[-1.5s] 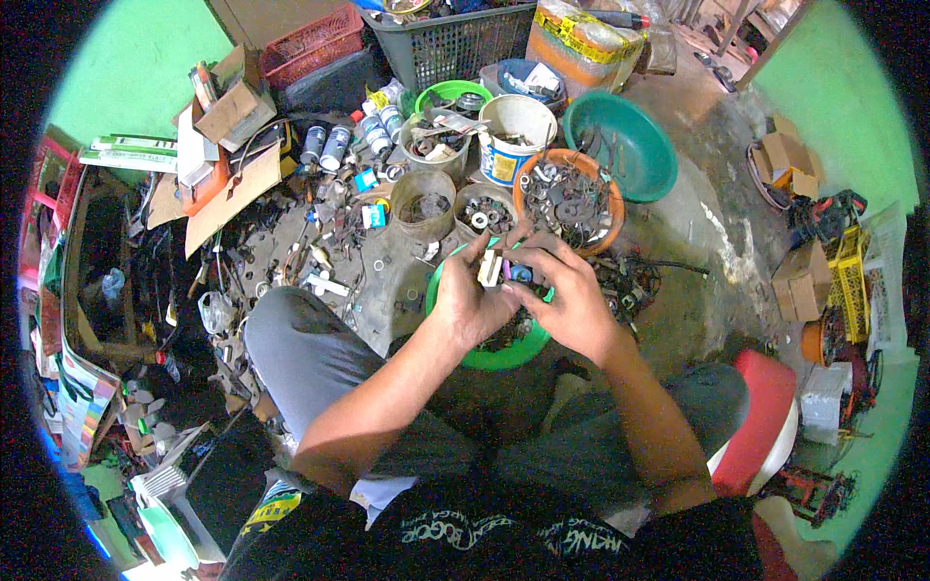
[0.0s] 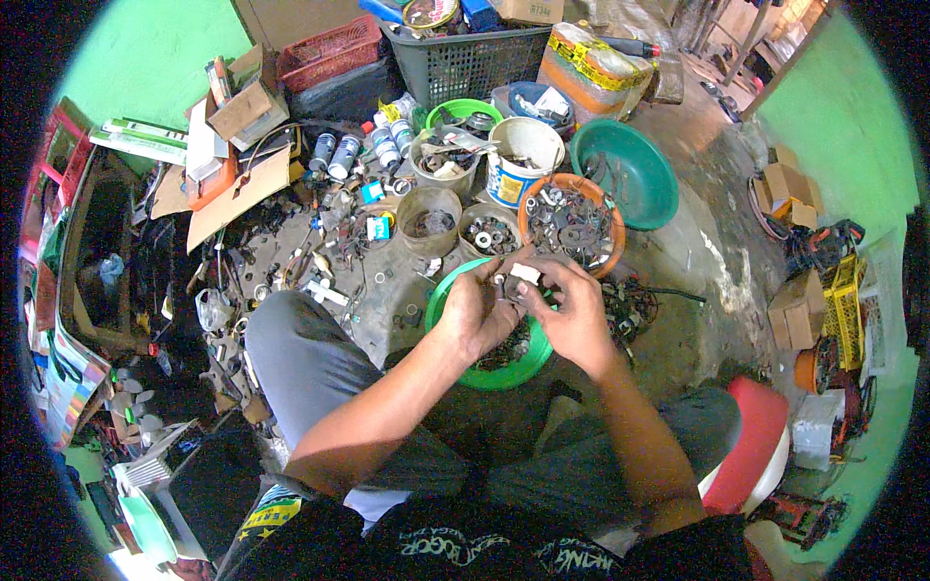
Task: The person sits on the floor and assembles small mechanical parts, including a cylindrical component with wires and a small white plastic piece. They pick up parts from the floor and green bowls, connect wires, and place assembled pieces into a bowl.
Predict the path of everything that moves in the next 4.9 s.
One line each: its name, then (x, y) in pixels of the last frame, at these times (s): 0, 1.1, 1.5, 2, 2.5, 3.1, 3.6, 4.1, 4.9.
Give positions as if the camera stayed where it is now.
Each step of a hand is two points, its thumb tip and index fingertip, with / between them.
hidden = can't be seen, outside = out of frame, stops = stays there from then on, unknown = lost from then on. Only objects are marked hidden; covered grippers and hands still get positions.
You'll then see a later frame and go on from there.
handful of small scrap parts: (511, 288) (514, 276) (517, 278) (493, 254) (492, 251) (512, 273) (519, 275) stops
small white plastic piece: (526, 273) (521, 253) (525, 255) (494, 229) (491, 229) (516, 242) (518, 243) hidden hidden
left hand: (497, 260)/(531, 248) (501, 247)/(529, 244) (505, 251)/(534, 243) (474, 225)/(504, 217) (468, 225)/(500, 217) (488, 239)/(525, 232) (492, 243)/(534, 235) (492, 242)/(534, 233) (493, 243)/(527, 238)
right hand: (524, 291)/(527, 266) (527, 293)/(527, 271) (518, 301)/(518, 280) (557, 266)/(566, 257) (539, 297)/(540, 285) (530, 291)/(531, 266) (524, 296)/(531, 271) (536, 286)/(536, 267) (551, 272)/(549, 255)

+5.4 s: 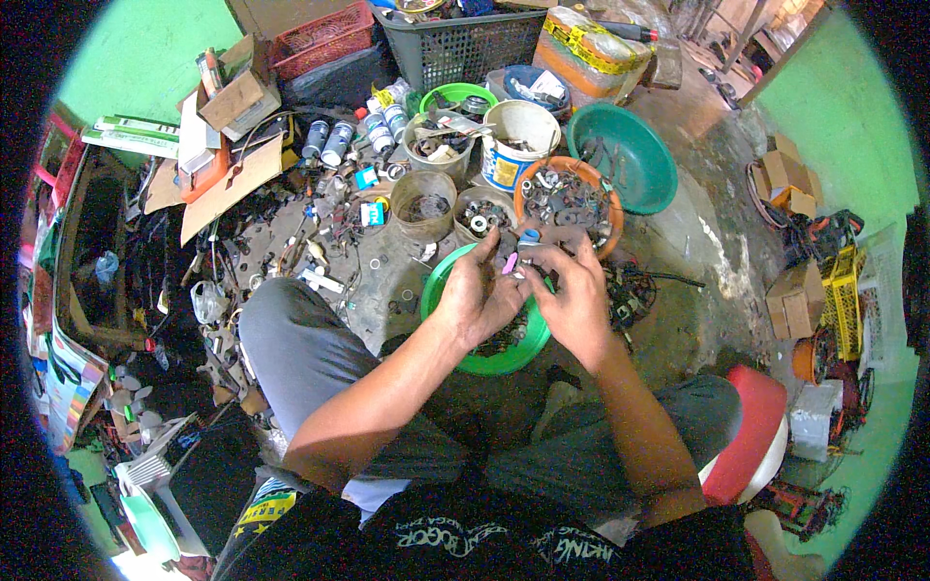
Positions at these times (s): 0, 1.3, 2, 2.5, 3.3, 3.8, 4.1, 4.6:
handful of small scrap parts: (520, 259) (498, 251) (509, 266) (508, 266) (494, 258) (516, 270) (522, 256) (538, 258)
flat gray metal disc: hidden hidden hidden hidden (512, 243) (548, 241) (627, 210) hidden
left hand: (494, 227)/(531, 223) (465, 224)/(511, 210) (488, 239)/(531, 227) (485, 237)/(527, 225) (469, 232)/(503, 216) (503, 239)/(538, 239) (510, 226)/(543, 227) (538, 232)/(562, 233)
right hand: (530, 273)/(531, 256) (524, 275)/(521, 260) (516, 281)/(519, 274) (520, 275)/(520, 270) (545, 271)/(547, 256) (564, 254)/(573, 245) (636, 224)/(642, 219) (603, 259)/(608, 251)

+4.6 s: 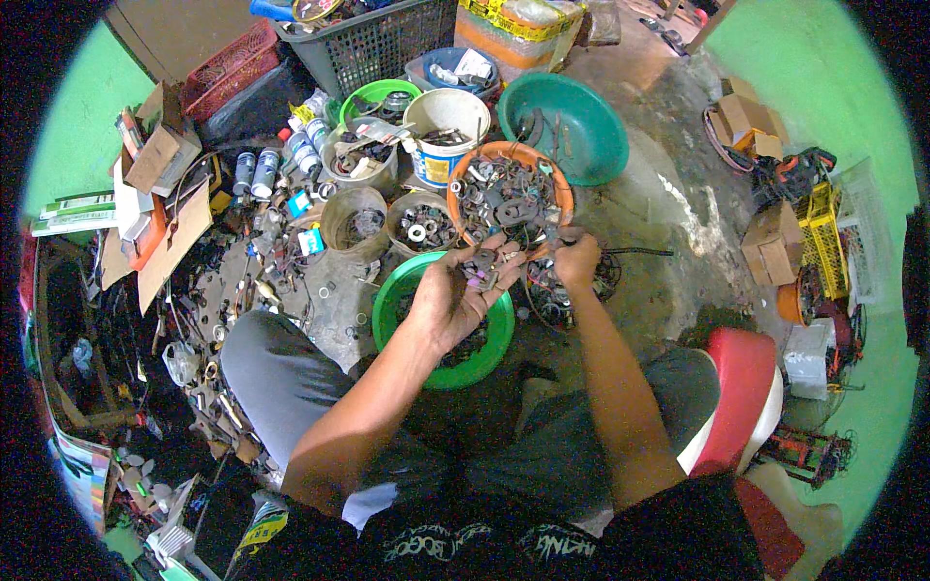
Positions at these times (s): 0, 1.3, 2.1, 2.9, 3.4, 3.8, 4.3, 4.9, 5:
handful of small scrap parts: (478, 272) (507, 271) (504, 252) (505, 244) (481, 241) (444, 254) (426, 282) (425, 312) (427, 313)
left hand: (473, 242)/(500, 238) (507, 249)/(516, 241) (497, 227)/(515, 218) (484, 221)/(511, 203) (460, 231)/(476, 210) (432, 255)/(443, 237) (416, 286)/(422, 267) (433, 305)/(435, 290) (433, 304)/(436, 290)
right hand: (559, 244)/(563, 235) (527, 253)/(525, 234) (554, 204)/(556, 191) (514, 258)/(514, 235) (493, 252)/(489, 226) (462, 272)/(452, 247) (455, 296)/(447, 283) (439, 325)/(432, 301) (437, 324)/(430, 303)

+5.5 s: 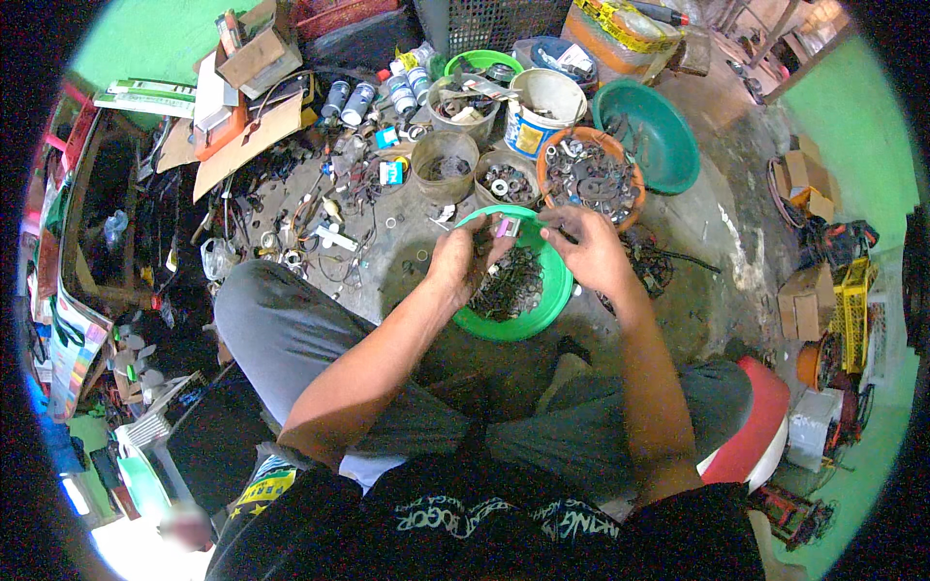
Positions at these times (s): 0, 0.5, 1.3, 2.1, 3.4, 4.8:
handful of small scrap parts: (506, 228) (517, 243) (547, 237) (612, 226) hidden hidden
left hand: (481, 216)/(500, 216) (472, 197)/(523, 210) (516, 188)/(562, 206) (560, 183)/(585, 189) (416, 218)/(435, 210) (271, 319)/(270, 308)
right hand: (547, 232)/(545, 217) (514, 252)/(511, 226) (543, 239)/(545, 223) (612, 225)/(616, 218) (464, 154)/(469, 151) (244, 278)/(238, 263)

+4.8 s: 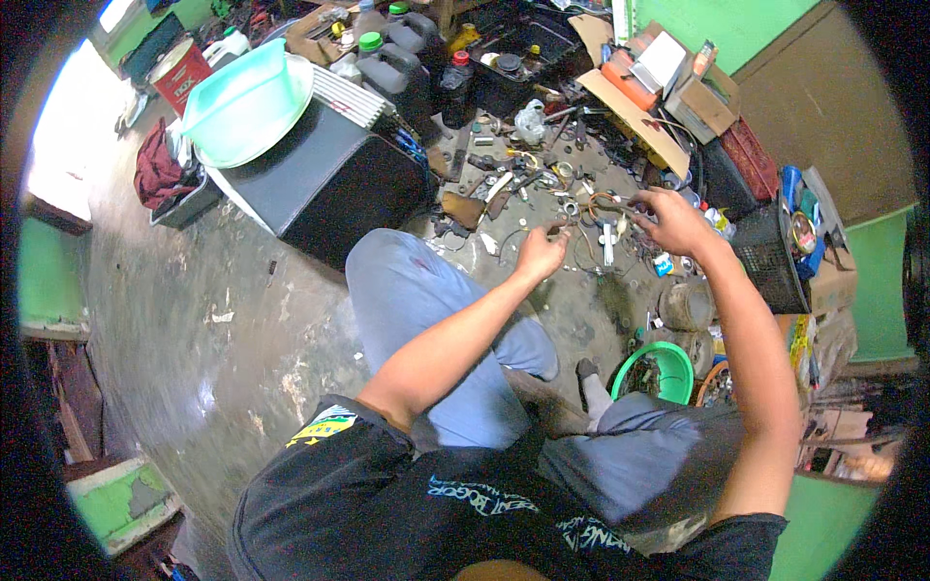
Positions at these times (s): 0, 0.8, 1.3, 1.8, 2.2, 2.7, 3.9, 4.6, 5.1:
curved black hook-shaped piece: hidden (531, 172) (497, 160) (533, 177) (569, 192) (533, 217) (520, 196) (523, 201) (526, 191)
dark component with green wires: hidden hidden hidden hidden hidden (522, 225) (505, 224) (513, 226) (526, 201)
rusty flat metal bracket: hidden hidden hidden hidden (499, 214) (506, 227) (488, 209) (487, 209) (501, 195)
left hand: (566, 234)/(562, 223) (520, 226)/(508, 204) (511, 224)/(496, 196) (502, 223)/(487, 196) (492, 234)/(483, 202) (498, 237)/(492, 213) (483, 217)/(476, 204) (480, 212)/(475, 205) (492, 189)/(505, 196)
right hand: (637, 220)/(636, 202) (580, 200)/(576, 187) (511, 180)/(509, 165) (546, 205)/(549, 193) (566, 209)/(576, 191) (532, 226)/(530, 214) (504, 232)/(511, 203) (510, 228)/(513, 215) (517, 189)/(520, 187)

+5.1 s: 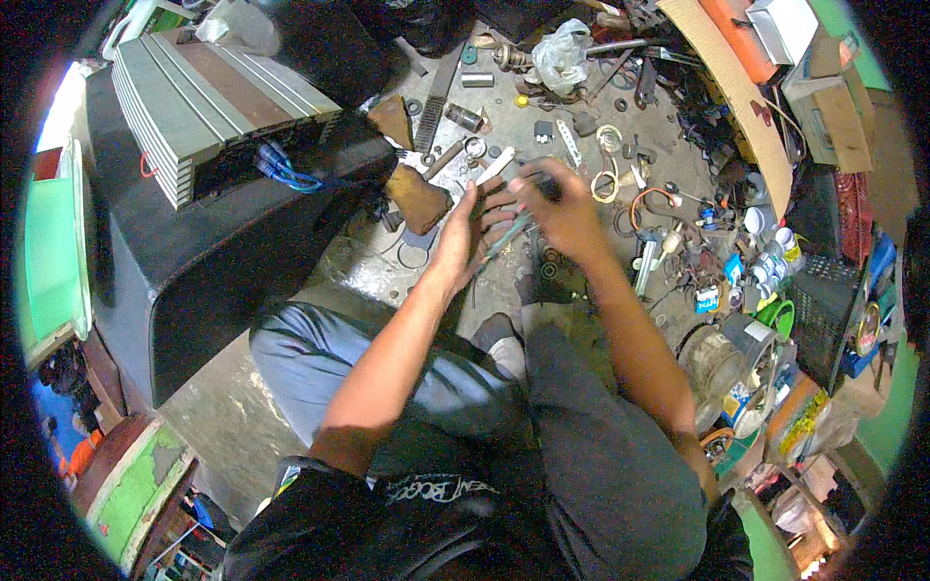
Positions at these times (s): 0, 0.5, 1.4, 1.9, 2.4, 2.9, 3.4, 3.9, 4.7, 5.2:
dark component with green wires: (529, 208) (475, 218) (477, 219) (478, 219) (480, 234) (478, 230) (472, 226) stops
rusty flat metal bracket: (491, 189) (475, 193) (477, 190) (476, 189) (491, 191) (475, 188) (464, 185) stops
round metal socket with yellow wire: hidden (554, 251) (555, 247) (556, 245) (506, 225) (479, 214) (473, 208) stops
small round metal bearing: (549, 270) (549, 270) (549, 270) (549, 270) (549, 270) (549, 270) (532, 259) (516, 248) stops
left hand: (474, 182)/(501, 183) (458, 190)/(486, 183) (461, 192)/(487, 182) (462, 192)/(487, 183) (471, 193)/(500, 191) (458, 191)/(484, 184) (448, 190)/(472, 183) stops
right hand: (517, 188)/(525, 179) (567, 231)/(566, 198) (563, 273)/(545, 238) (545, 259)/(551, 240) (514, 245)/(512, 210) (561, 246)/(562, 224) (531, 266)/(534, 246) (515, 256)/(519, 237) stops

